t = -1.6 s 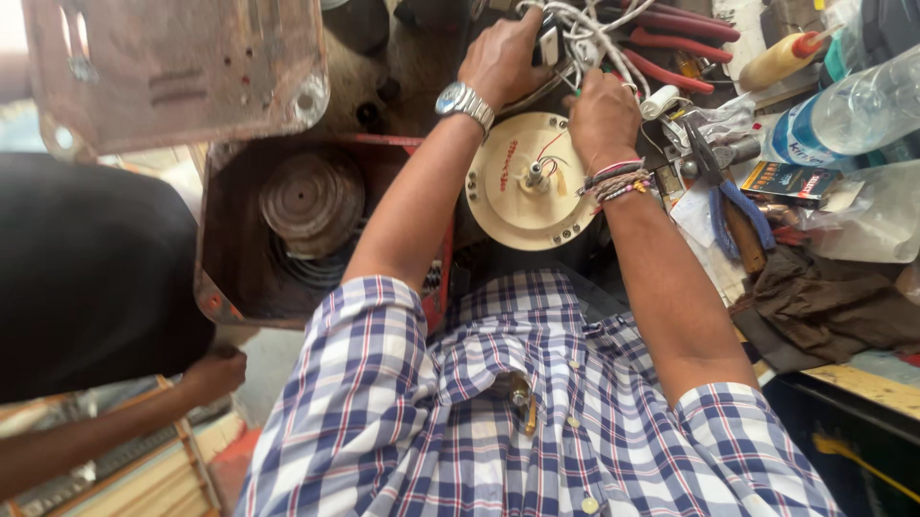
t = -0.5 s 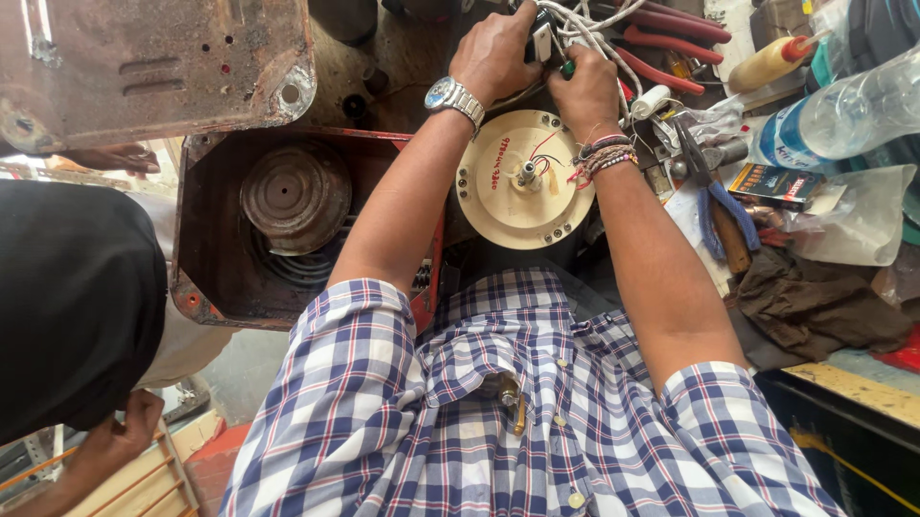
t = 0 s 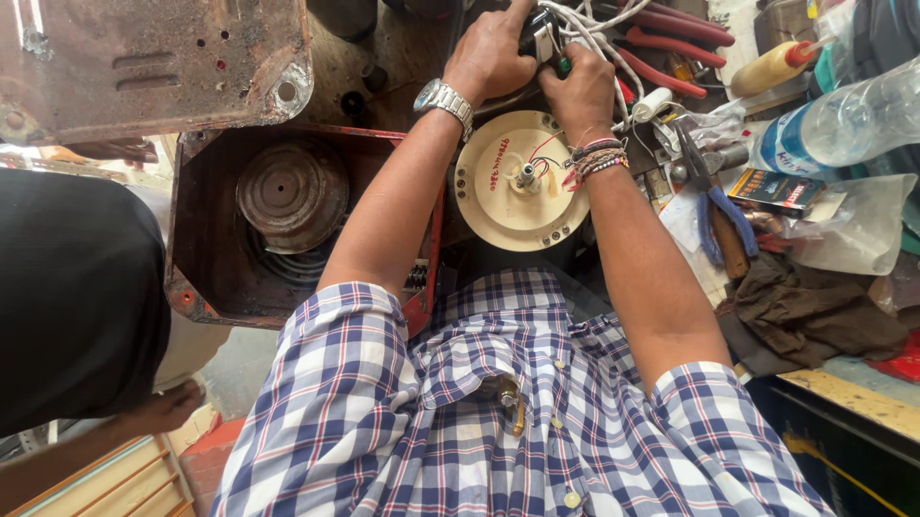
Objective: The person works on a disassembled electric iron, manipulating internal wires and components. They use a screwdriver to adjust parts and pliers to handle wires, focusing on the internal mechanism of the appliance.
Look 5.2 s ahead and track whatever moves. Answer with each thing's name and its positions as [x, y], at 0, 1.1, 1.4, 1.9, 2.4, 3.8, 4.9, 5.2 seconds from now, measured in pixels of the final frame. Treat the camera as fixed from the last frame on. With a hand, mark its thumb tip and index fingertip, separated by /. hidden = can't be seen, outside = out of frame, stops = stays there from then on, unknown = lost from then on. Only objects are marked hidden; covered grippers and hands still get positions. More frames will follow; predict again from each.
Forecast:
green-handled screwdriver: [563, 63] [633, 127] [622, 152] hidden hidden [551, 49] stops
white power cord: [589, 29] [589, 29] [589, 29] [579, 44] hidden [574, 18] stops
left hand: [520, 53]/[528, 2] [535, 35]/[535, 8] [545, 29]/[531, 18] [530, 24]/[529, 4] stops
right hand: [546, 65]/[559, 65] [604, 125]/[613, 122] [604, 153]/[617, 148] [604, 42]/[591, 34] unknown

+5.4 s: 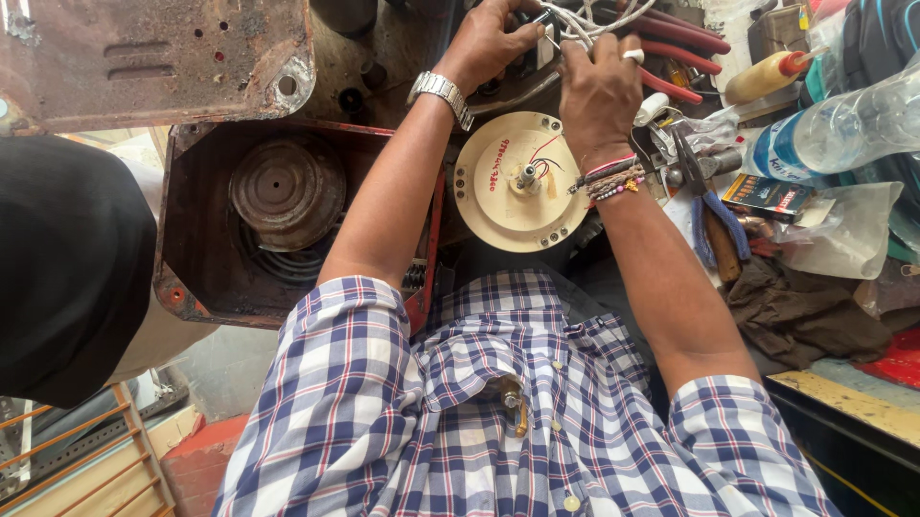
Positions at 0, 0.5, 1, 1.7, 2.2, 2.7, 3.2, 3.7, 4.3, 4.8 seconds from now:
green-handled screwdriver: [558, 47] [569, 58] [585, 71] [572, 51] [571, 51] [584, 58] [594, 55] [594, 49] [581, 34] [575, 27]
left hand: [542, 30]/[538, 10] [542, 33]/[537, 11] [544, 44]/[533, 17] [542, 46]/[538, 24] [540, 42]/[535, 22] [530, 18]/[527, 13] stops
right hand: [558, 70]/[570, 53] [567, 73]/[578, 57] [561, 72]/[570, 67] [544, 49]/[556, 51] [536, 52]/[560, 36] [554, 62]/[575, 45] [563, 60]/[572, 44] [562, 56]/[572, 42] [549, 45]/[558, 42] [554, 32]/[560, 35]

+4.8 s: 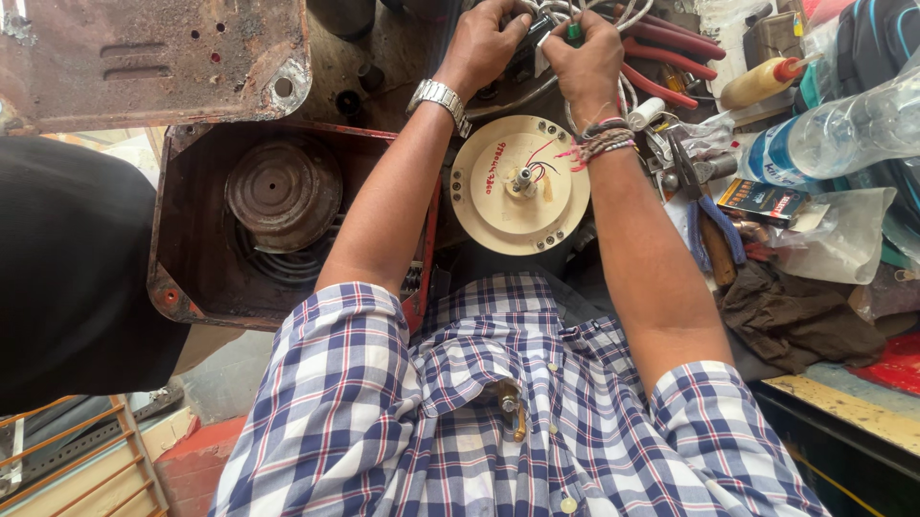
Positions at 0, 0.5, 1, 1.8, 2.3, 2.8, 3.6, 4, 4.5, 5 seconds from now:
green-handled screwdriver: [574, 29] [582, 36] [613, 67] [613, 261] [619, 255] [576, 80] [573, 74] [566, 69] [574, 78] [585, 78]
white power cord: [584, 11] [589, 15] [590, 41] [590, 58] [590, 58] [586, 44] [579, 26] [561, 43] stops
small white terminal block: [543, 57] [547, 61] [552, 62] [552, 62] [552, 62] [550, 66] [560, 77] [555, 78] [558, 72] [568, 63]
left hand: [525, 16]/[525, 13] [527, 17]/[527, 12] [531, 14]/[520, 22] [514, 17]/[507, 24] [511, 17]/[508, 27] [516, 20]/[510, 27] [543, 34]/[527, 11] [546, 44]/[534, 16] [543, 38]/[537, 20] [537, 26]/[529, 20]
right hand: [552, 35]/[558, 37] [565, 39]/[571, 48] [584, 75]/[588, 67] [593, 242]/[595, 238] [603, 229]/[607, 223] [538, 78]/[567, 60] [550, 79]/[566, 64] [548, 80]/[556, 61] [550, 82]/[560, 62] [570, 77]/[584, 64]

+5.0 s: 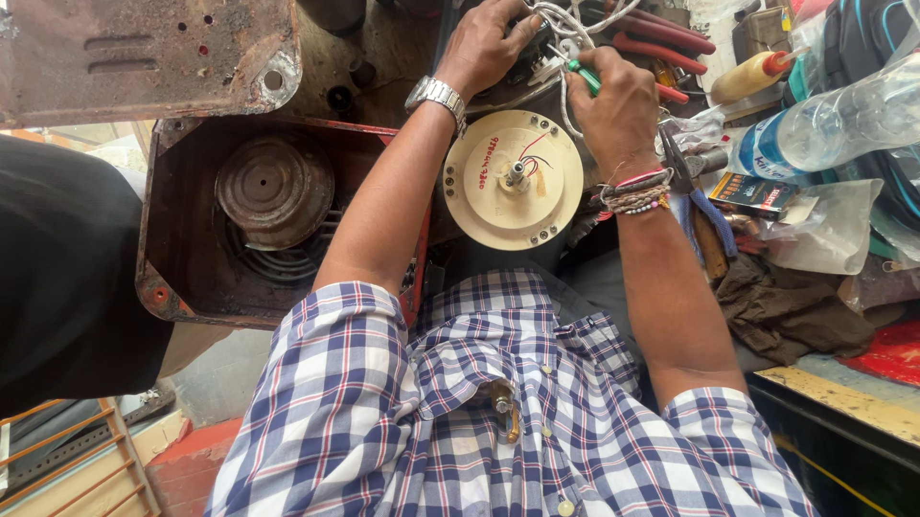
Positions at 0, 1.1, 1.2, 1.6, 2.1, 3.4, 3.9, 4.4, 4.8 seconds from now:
green-handled screwdriver: [584, 73] hidden hidden hidden [554, 31] [560, 8] [556, 21] [569, 50] [568, 64]
small white terminal block: [566, 53] [566, 53] [566, 53] hidden hidden hidden hidden hidden [552, 72]
right hand: [568, 72]/[583, 58] [558, 28]/[553, 19] [554, 27]/[551, 20] [533, 38]/[548, 24] [536, 37]/[550, 24] [554, 14]/[554, 10] [560, 4]/[562, 6] [551, 48]/[569, 30] [542, 71]/[562, 54]

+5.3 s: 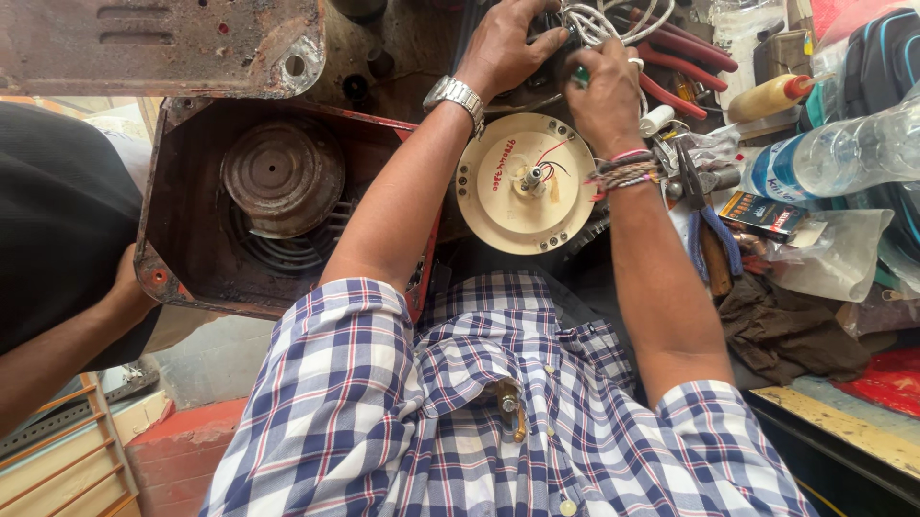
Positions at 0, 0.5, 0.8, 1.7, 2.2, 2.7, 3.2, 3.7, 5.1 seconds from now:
green-handled screwdriver: [581, 73] [578, 110] [592, 102] [593, 79] [594, 67] [597, 68] [600, 69] [602, 70] [595, 252]
white power cord: [607, 26] [607, 26] [607, 26] [608, 32] [609, 29] [609, 29] [607, 29] [608, 32] [620, 56]
left hand: [562, 32]/[553, 4] [564, 34]/[552, 5] [563, 34]/[551, 6] [564, 33]/[553, 2] [562, 32]/[554, 2] [562, 33]/[554, 4] [561, 36]/[553, 10] [562, 34]/[553, 6] [533, 3]/outside
right hand: [565, 84]/[566, 72] [558, 106]/[563, 87] [566, 88]/[578, 85] [585, 75]/[579, 69] [575, 74]/[586, 65] [565, 77]/[580, 74] [578, 78]/[569, 76] [579, 57]/[589, 58] [588, 254]/[585, 248]

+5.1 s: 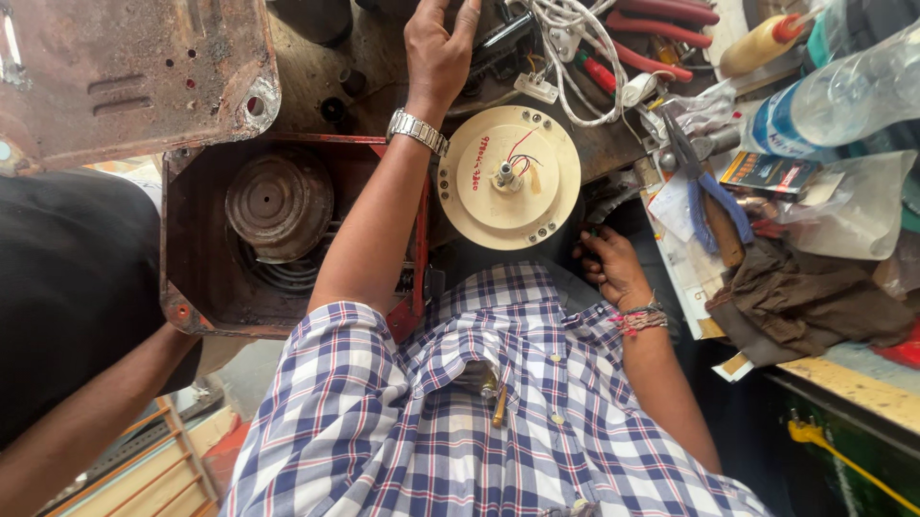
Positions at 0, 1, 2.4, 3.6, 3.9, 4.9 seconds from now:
left hand: [473, 0]/outside [517, 33]/outside [507, 44]/[504, 9] [515, 41]/[492, 31] stops

